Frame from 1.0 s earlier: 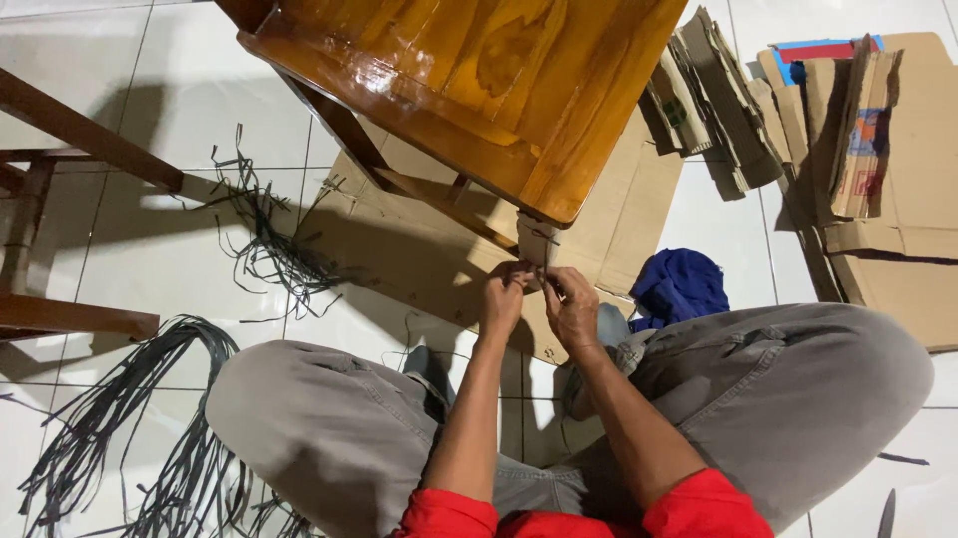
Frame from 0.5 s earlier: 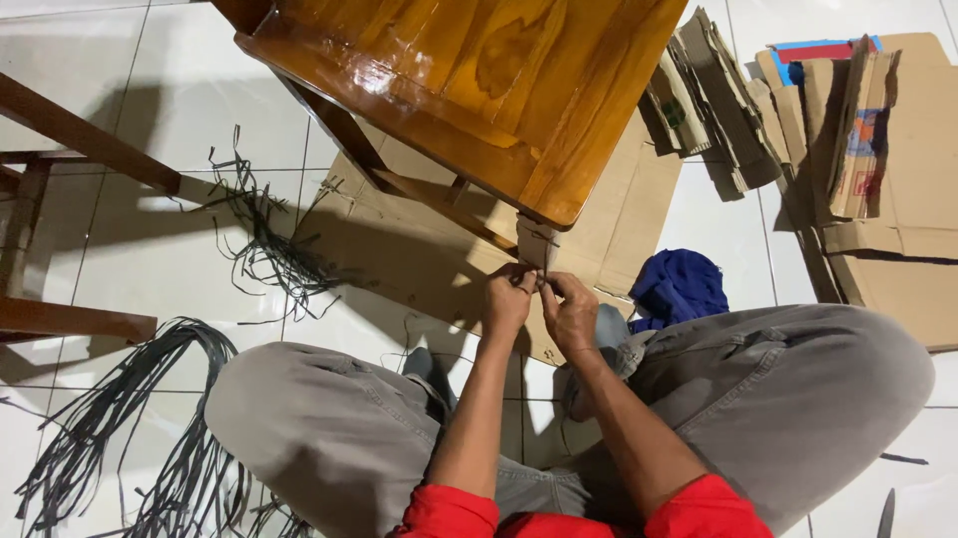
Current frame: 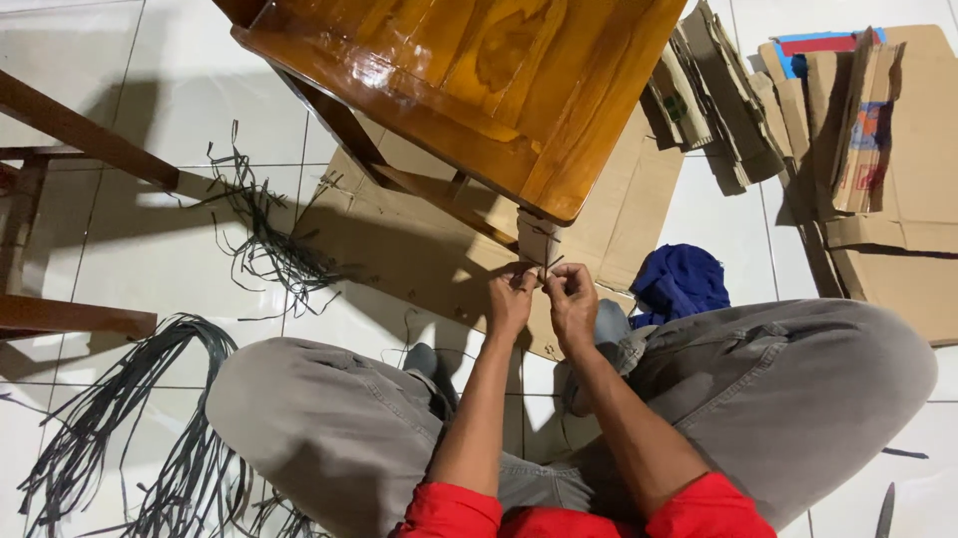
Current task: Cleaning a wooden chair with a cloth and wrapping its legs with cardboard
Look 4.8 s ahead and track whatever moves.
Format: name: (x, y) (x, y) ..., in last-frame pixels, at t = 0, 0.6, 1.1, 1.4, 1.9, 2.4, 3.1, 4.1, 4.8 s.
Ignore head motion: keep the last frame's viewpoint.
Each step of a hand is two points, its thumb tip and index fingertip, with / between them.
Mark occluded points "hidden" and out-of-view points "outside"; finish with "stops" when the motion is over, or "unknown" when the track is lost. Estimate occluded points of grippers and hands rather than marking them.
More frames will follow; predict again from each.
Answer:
left hand: (530, 277)/(535, 287) (535, 274)/(533, 279) (533, 280)/(538, 275) (524, 290)/(540, 279) (531, 289)/(541, 273) (534, 273)/(534, 275) (533, 273)/(527, 272) (550, 271)/(552, 274) (542, 279)/(542, 286)
right hand: (550, 275)/(554, 270) (547, 274)/(545, 267) (544, 277)/(542, 269) (545, 272)/(542, 267) (548, 269)/(543, 271) (547, 270)/(542, 269) (563, 274)/(570, 270) (551, 287)/(549, 290) (545, 298)/(545, 305)

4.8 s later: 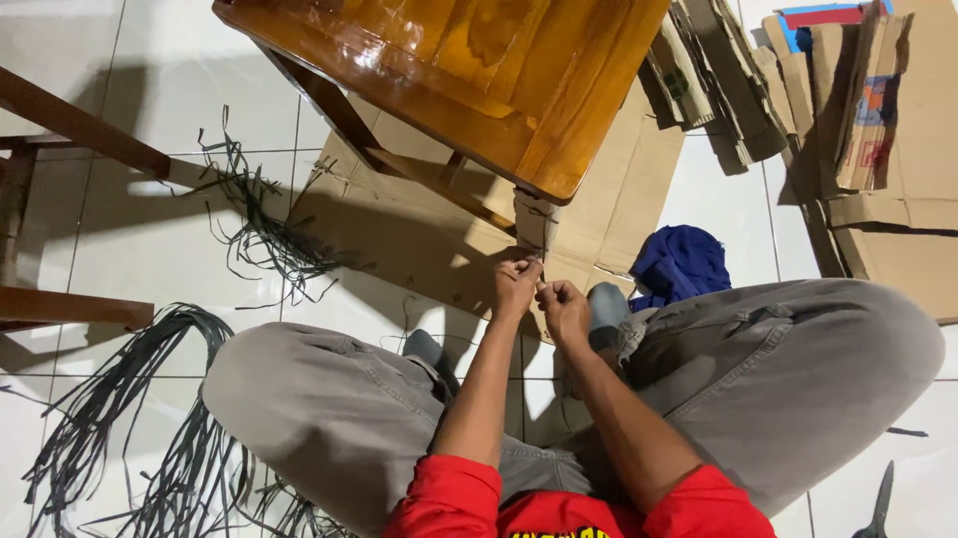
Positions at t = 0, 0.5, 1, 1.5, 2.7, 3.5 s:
short black plastic strip: hidden hidden hidden (321, 306) (413, 302) (493, 308)
left hand: (539, 265)/(539, 272) (509, 267)/(508, 277) (392, 299)/(377, 289) (335, 314)/(313, 303) (424, 290)/(419, 284) (495, 323)/(490, 325)
right hand: (542, 285)/(543, 292) (517, 315)/(522, 317) (475, 363)/(477, 350) (471, 357)/(480, 346) (475, 339)/(474, 334) (502, 301)/(501, 305)

